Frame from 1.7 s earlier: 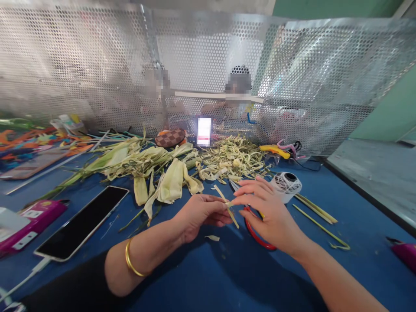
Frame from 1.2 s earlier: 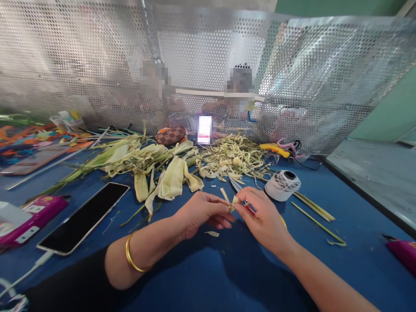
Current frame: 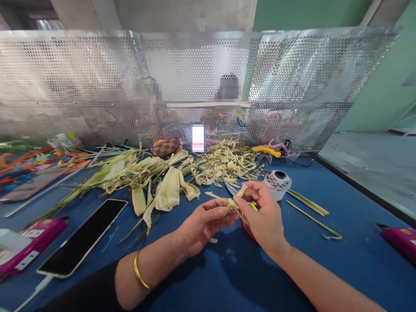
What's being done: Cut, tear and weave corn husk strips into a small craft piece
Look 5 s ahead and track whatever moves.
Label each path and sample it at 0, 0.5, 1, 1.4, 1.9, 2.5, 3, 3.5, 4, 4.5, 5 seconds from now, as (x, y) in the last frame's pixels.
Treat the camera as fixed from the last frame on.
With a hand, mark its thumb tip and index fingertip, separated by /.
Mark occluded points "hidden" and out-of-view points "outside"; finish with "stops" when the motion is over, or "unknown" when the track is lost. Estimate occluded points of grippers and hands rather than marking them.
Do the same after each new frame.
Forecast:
corn husk craft piece: (231, 205) (226, 206) (225, 208) (224, 210) (221, 214) (218, 207) (207, 196) (201, 192) (204, 196) (209, 200) (214, 216)
left hand: (230, 211)/(231, 205) (231, 206)/(229, 210) (230, 207)/(224, 207) (230, 208)/(227, 209) (230, 211)/(226, 213) (224, 206)/(221, 208) (211, 190)/(210, 194) (203, 187)/(204, 189) (206, 189)/(206, 193) (212, 191)/(210, 195) (218, 209)/(222, 216)
right hand: (238, 198)/(242, 188) (231, 203)/(236, 192) (228, 202)/(233, 193) (229, 203)/(231, 192) (230, 209)/(226, 214) (242, 207)/(241, 206) (272, 234)/(271, 234) unknown

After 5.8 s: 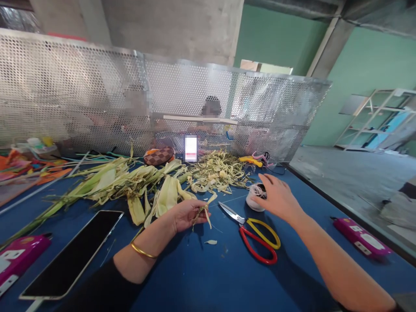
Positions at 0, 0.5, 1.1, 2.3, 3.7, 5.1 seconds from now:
corn husk craft piece: (205, 209) (206, 210) (207, 209) (211, 210) (218, 226) (221, 223)
scissors with red and yellow handles: (245, 225) (257, 232) (256, 223) (260, 224) stops
left hand: (208, 205)/(207, 207) (207, 206)/(208, 207) (209, 206)/(209, 208) (213, 205)/(214, 207) (230, 225)/(223, 229) (232, 221)/(227, 223)
right hand: (257, 197)/(257, 181) (274, 253)/(258, 223) (253, 219)/(252, 226) (214, 215)/(211, 211) (222, 214)/(220, 218) (225, 208)/(225, 213)

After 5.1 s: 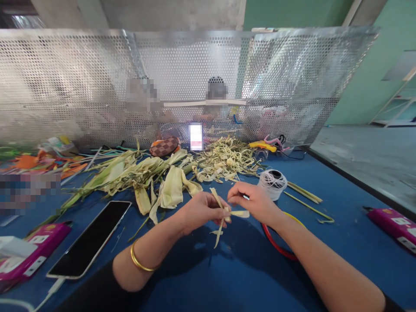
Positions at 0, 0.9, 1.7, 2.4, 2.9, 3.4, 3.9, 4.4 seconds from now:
corn husk craft piece: (224, 214) (215, 199) (224, 206) (220, 211) (218, 200) (221, 216) (218, 200) (219, 213)
left hand: (235, 214)/(230, 214) (220, 197)/(220, 198) (233, 208)/(230, 204) (225, 217)/(224, 212) (223, 198)/(222, 197) (227, 223)/(223, 212) (224, 198)/(222, 198) (219, 214)/(219, 215)
right hand: (229, 198)/(229, 203) (224, 206)/(223, 215) (223, 203)/(227, 207) (227, 201)/(224, 207) (222, 203)/(225, 209) (224, 204)/(223, 211) (222, 202)/(224, 205) (228, 204)/(224, 212)

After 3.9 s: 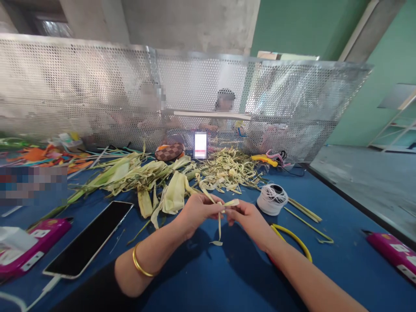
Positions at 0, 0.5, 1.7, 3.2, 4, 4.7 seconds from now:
corn husk craft piece: (220, 209) (221, 222) (227, 239) (222, 240) stops
left hand: (227, 207)/(225, 207) (220, 224)/(221, 224) (218, 237)/(221, 231) (221, 218)/(218, 223) (225, 213)/(221, 222) (228, 227)/(225, 228)
right hand: (224, 211)/(226, 214) (230, 213)/(226, 221) (226, 222)/(225, 226) (229, 230)/(225, 234) (225, 229)/(224, 233) (225, 214)/(221, 211)

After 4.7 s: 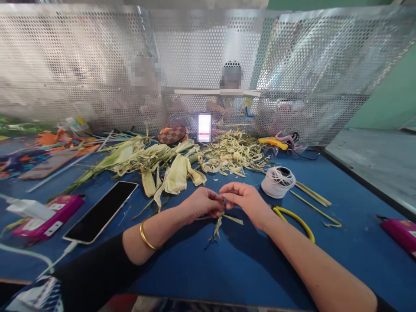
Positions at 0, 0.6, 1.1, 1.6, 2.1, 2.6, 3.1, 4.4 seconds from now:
corn husk craft piece: (220, 218) (219, 216) (220, 215) (219, 214) (220, 214) (219, 214) (219, 213) (220, 208)
left hand: (228, 208)/(225, 208) (227, 202)/(224, 203) (225, 201)/(224, 201) (225, 200)/(222, 200) (226, 204)/(222, 202) (216, 200)/(221, 201) (222, 198)/(225, 201) (221, 193)/(223, 196)
right hand: (225, 195)/(222, 192) (224, 202)/(225, 205) (226, 206)/(226, 210) (226, 211)/(227, 215) (228, 205)/(215, 192) (224, 207)/(215, 196) (223, 202)/(221, 193) (225, 195)/(227, 200)

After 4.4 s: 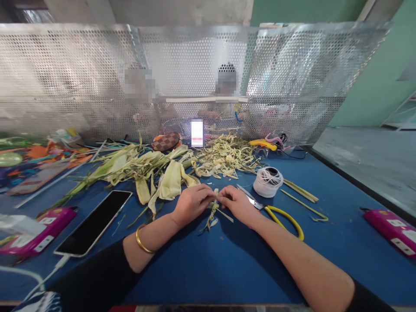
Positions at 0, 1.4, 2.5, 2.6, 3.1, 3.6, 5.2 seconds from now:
corn husk craft piece: (214, 211) (208, 209) (211, 214) (211, 214) (218, 187) (210, 187) (197, 179)
scissors with red and yellow handles: (263, 210) (263, 210) (263, 210) (263, 210) (263, 210) (263, 210) (237, 188)
left hand: (214, 196)/(217, 199) (210, 188)/(209, 194) (213, 199)/(211, 202) (213, 196)/(212, 199) (205, 170)/(210, 181) (214, 183)/(214, 187) (199, 171)/(199, 177)
right hand: (219, 198)/(221, 203) (214, 200)/(217, 207) (212, 205)/(218, 209) (211, 204)/(214, 204) (224, 181)/(224, 184) (212, 178)/(213, 181) (230, 202)/(230, 190)

